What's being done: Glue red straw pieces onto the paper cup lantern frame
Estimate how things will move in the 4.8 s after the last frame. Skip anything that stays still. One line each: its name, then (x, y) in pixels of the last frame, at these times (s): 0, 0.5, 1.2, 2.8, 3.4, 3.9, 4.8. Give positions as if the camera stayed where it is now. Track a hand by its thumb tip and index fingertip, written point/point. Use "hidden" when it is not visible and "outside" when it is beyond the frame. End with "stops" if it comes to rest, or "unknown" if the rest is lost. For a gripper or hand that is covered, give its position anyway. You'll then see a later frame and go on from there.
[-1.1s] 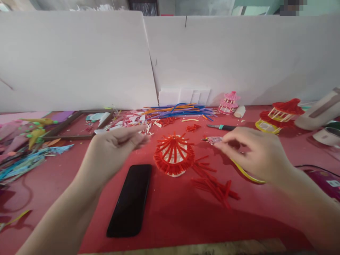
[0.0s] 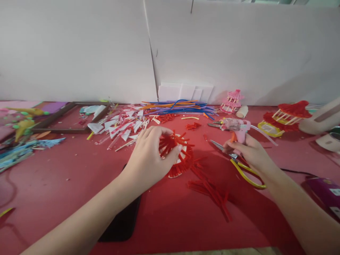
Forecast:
pink hot glue gun: (235, 127) (227, 133) (211, 167) (220, 166) (222, 165) (218, 153) (215, 142)
left hand: (177, 145)/(171, 138) (174, 143)/(174, 135) (174, 146)/(177, 136) (175, 189)/(159, 127) (179, 174)/(159, 130) (179, 178)/(159, 130) (170, 162)/(162, 132)
right hand: (226, 141)/(229, 142) (223, 147)/(228, 148) (208, 171)/(206, 158) (217, 163)/(215, 163) (222, 160)/(221, 165) unknown

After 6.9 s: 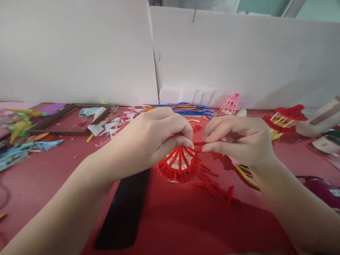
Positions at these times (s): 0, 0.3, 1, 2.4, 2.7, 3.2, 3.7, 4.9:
short red straw piece: (198, 145) (200, 141) (199, 136) (191, 154) (189, 154) (188, 154) stops
left hand: (188, 136)/(183, 144) (177, 127)/(181, 137) (173, 123)/(180, 120) (168, 125)/(173, 121) (169, 126)/(174, 123) (172, 137)/(181, 128) (176, 150)/(184, 133) (175, 147)/(181, 139)
right hand: (200, 149)/(208, 150) (214, 147)/(214, 141) (206, 154)/(202, 162) (204, 162)/(197, 166) (201, 163)/(193, 168) (197, 162)/(194, 168) (197, 163)/(193, 166) (185, 147)/(185, 143)

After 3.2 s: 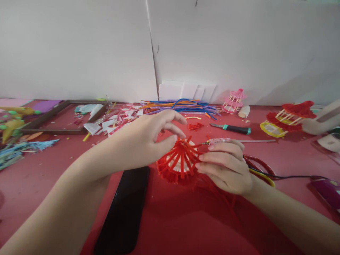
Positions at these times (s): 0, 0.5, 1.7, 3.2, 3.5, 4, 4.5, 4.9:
left hand: (173, 138)/(183, 128) (177, 152)/(187, 134) (177, 148)/(183, 141) (148, 97)/(152, 100) (146, 90)/(148, 94) (135, 95)/(139, 100) unknown
right hand: (201, 165)/(197, 171) (200, 166)/(196, 169) (188, 148)/(188, 144) (203, 141)/(198, 141) (203, 142)/(198, 142) (204, 142)/(199, 143) (204, 141)/(200, 142) (197, 146)/(193, 144)

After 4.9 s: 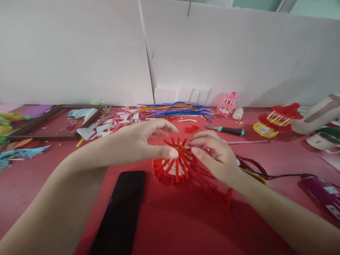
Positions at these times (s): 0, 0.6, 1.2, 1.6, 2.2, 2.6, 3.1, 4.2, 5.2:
red-ribbed paper cup lantern frame: (174, 163) (176, 164) (178, 160) (178, 160) (179, 159) (178, 160) (181, 159) stops
pink hot glue gun: (232, 154) (232, 154) (232, 154) (232, 154) (232, 154) (232, 154) (232, 154) (232, 154) (220, 146)
short red straw piece: (186, 159) (190, 160) (190, 158) (189, 157) (189, 157) (189, 157) (192, 155) (192, 155) hidden
left hand: (176, 150)/(174, 136) (188, 163)/(181, 144) (184, 155)/(187, 145) (183, 151)/(182, 138) (185, 149)/(186, 141) (184, 148)/(178, 128) (180, 145)/(173, 124) (175, 139)/(175, 132) (181, 196)/(158, 144)
right hand: (192, 149)/(188, 148) (194, 153)/(191, 158) (189, 153)/(188, 153) (188, 147)/(185, 143) (185, 147)/(183, 145) (185, 147)/(183, 145) (190, 145)/(186, 141) (222, 123)/(226, 144) (225, 158)/(238, 161)

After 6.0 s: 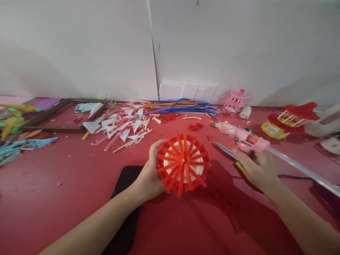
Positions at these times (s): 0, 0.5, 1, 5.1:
red-ribbed paper cup lantern frame: (183, 164) (185, 165) (187, 175) (183, 161)
pink hot glue gun: hidden hidden (252, 195) (220, 139)
left hand: (184, 177)/(168, 142) (187, 190)/(182, 151) (188, 200)/(184, 157) (144, 161)/(150, 130)

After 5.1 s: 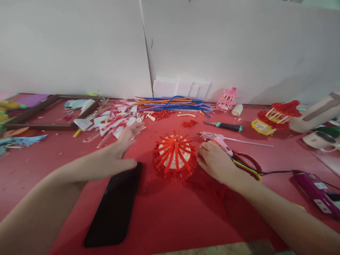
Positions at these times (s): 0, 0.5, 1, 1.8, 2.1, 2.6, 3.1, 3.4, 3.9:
short red straw piece: hidden (207, 128) (210, 132) (192, 150) (191, 145) (189, 149) (186, 154) (183, 153) (181, 154)
left hand: (136, 157)/(142, 127) (177, 118)/(183, 109) (186, 128)/(187, 132) (177, 131)/(181, 149) (174, 129)/(178, 144) (181, 145)/(173, 124) (172, 150)/(175, 136) stops
right hand: (196, 157)/(198, 159) (203, 130)/(204, 131) (193, 139)/(198, 120) (199, 159)/(203, 163) (200, 153)/(206, 157) (201, 157)/(199, 161) (197, 164)/(195, 169) (197, 161)/(190, 168) (192, 163)/(191, 173)

